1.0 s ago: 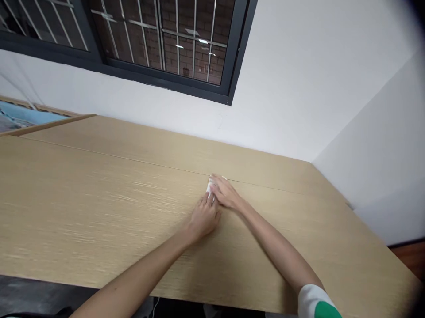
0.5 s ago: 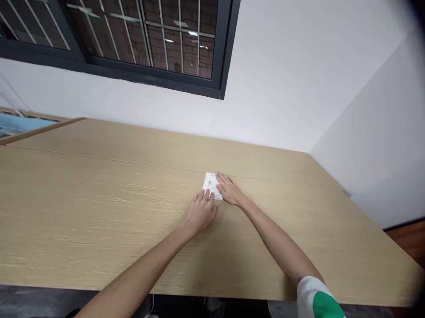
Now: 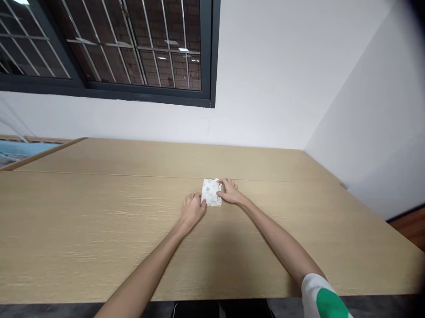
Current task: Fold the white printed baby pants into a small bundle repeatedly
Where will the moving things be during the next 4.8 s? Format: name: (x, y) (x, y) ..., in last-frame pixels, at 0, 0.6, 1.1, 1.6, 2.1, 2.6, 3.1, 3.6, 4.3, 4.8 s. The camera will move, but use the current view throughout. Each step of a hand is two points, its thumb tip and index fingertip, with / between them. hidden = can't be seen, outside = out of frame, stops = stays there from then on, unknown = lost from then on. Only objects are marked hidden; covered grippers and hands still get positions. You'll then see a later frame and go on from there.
white printed baby pants: (212, 193) (270, 278) (268, 286) (267, 295) (258, 289) (216, 217) (221, 203) (213, 202) (199, 209) (199, 209)
left hand: (203, 199)/(202, 198) (257, 290)/(259, 281) (259, 292)/(262, 286) (263, 305)/(259, 295) (230, 239)/(230, 242) (191, 181)/(196, 182) (226, 196)/(222, 191) (242, 240)/(237, 249) (185, 246)/(186, 236) (193, 257)/(195, 244)
right hand: (217, 193)/(217, 183) (278, 267)/(280, 263) unknown

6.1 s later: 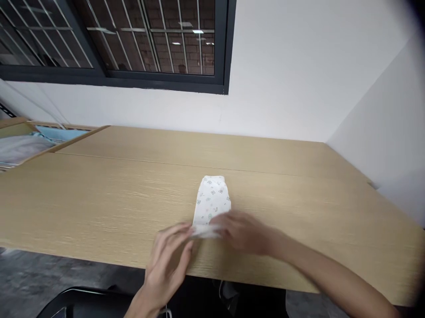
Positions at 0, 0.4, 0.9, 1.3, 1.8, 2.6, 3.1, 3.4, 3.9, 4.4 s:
white printed baby pants: (212, 207) (213, 196) (219, 185) (219, 183) (218, 183) (218, 184) (212, 185) (215, 185) (216, 179) (218, 187)
left hand: (185, 245)/(191, 234) (216, 226)/(212, 210) (225, 213)/(219, 196) (217, 210)/(217, 203) (207, 199)/(208, 199) (209, 184)/(210, 178) (214, 195)/(207, 181) (213, 195)/(212, 181) (209, 181)/(208, 176) (219, 205)/(225, 197)
right hand: (218, 231)/(211, 230) (217, 178)/(215, 177) (221, 170)/(219, 164) (212, 196)/(205, 188) (221, 192)/(222, 185) (224, 174)/(221, 177) (215, 191)/(212, 178) (222, 197)/(217, 177) (225, 172)/(229, 159) (224, 174)/(225, 160)

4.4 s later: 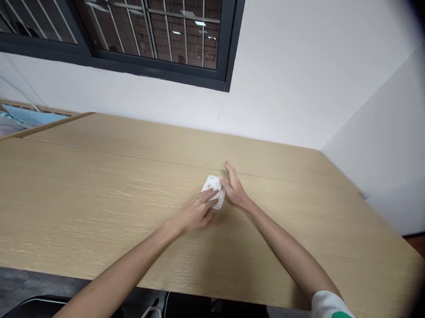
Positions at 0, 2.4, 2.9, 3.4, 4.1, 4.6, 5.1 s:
white printed baby pants: (214, 192) hidden outside outside (218, 206) (219, 195) (212, 193)
left hand: (214, 211)/(221, 203) outside outside (272, 274)/(270, 298) (207, 176)/(208, 170) (269, 251)/(251, 240) (230, 232)/(224, 245)

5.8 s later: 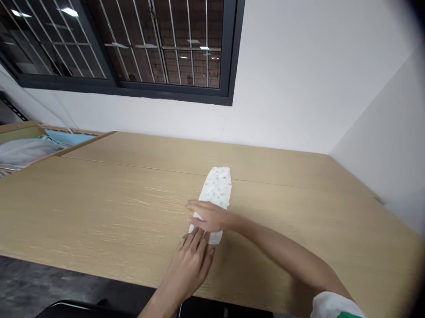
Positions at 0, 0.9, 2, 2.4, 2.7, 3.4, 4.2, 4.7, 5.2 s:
white printed baby pants: (214, 201) (211, 206) (209, 208) (210, 211) (215, 242) (219, 208) (217, 210) (220, 198) (221, 190)
left hand: (210, 250)/(212, 237) (208, 255)/(212, 236) (199, 255)/(204, 238) (199, 275)/(205, 254) (188, 306)/(199, 294) (224, 247)/(221, 227) (210, 236)/(214, 225) (210, 213)/(208, 202) (210, 192)/(213, 185)
right hand: (189, 220)/(181, 206) (214, 177)/(213, 170) (200, 181)/(196, 171) (199, 281)/(200, 248) (221, 300)/(210, 301) (206, 211)/(201, 198) (218, 199)/(214, 190) (233, 206)/(230, 205) (232, 186)/(232, 183)

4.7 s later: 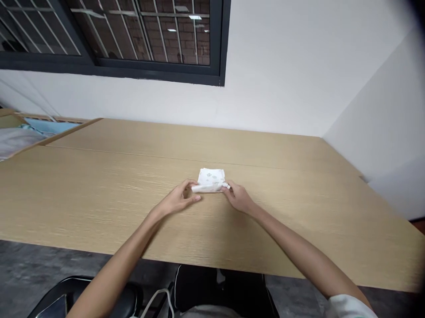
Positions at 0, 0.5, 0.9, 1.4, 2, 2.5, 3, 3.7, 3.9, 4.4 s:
white printed baby pants: (211, 181) (213, 174) (214, 170) (213, 173) (212, 172) (215, 177) stops
left hand: (201, 195)/(200, 185) (202, 176)/(205, 169) (213, 178)/(213, 166) (206, 181)/(205, 170) (208, 183)/(207, 171) (202, 174)/(205, 174) (208, 180)/(207, 173) (221, 198)/(224, 185) (221, 197)/(223, 183) (209, 182)/(209, 182)
right hand: (224, 188)/(221, 187) (224, 169)/(224, 167) (214, 176)/(211, 165) (215, 178)/(222, 164) (223, 180)/(217, 169) (218, 183)/(224, 167) (228, 164)/(234, 160) (216, 178)/(211, 171) (220, 173)/(219, 163) (223, 174)/(225, 163)

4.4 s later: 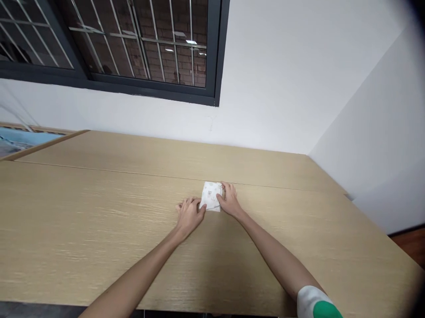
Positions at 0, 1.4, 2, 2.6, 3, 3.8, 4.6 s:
white printed baby pants: (211, 196) hidden outside outside (221, 241) (219, 205) (205, 204)
left hand: (204, 205)/(203, 204) outside outside (235, 257)/(231, 265) (193, 197)/(200, 199) (236, 204)/(230, 203) (216, 239)/(207, 253)

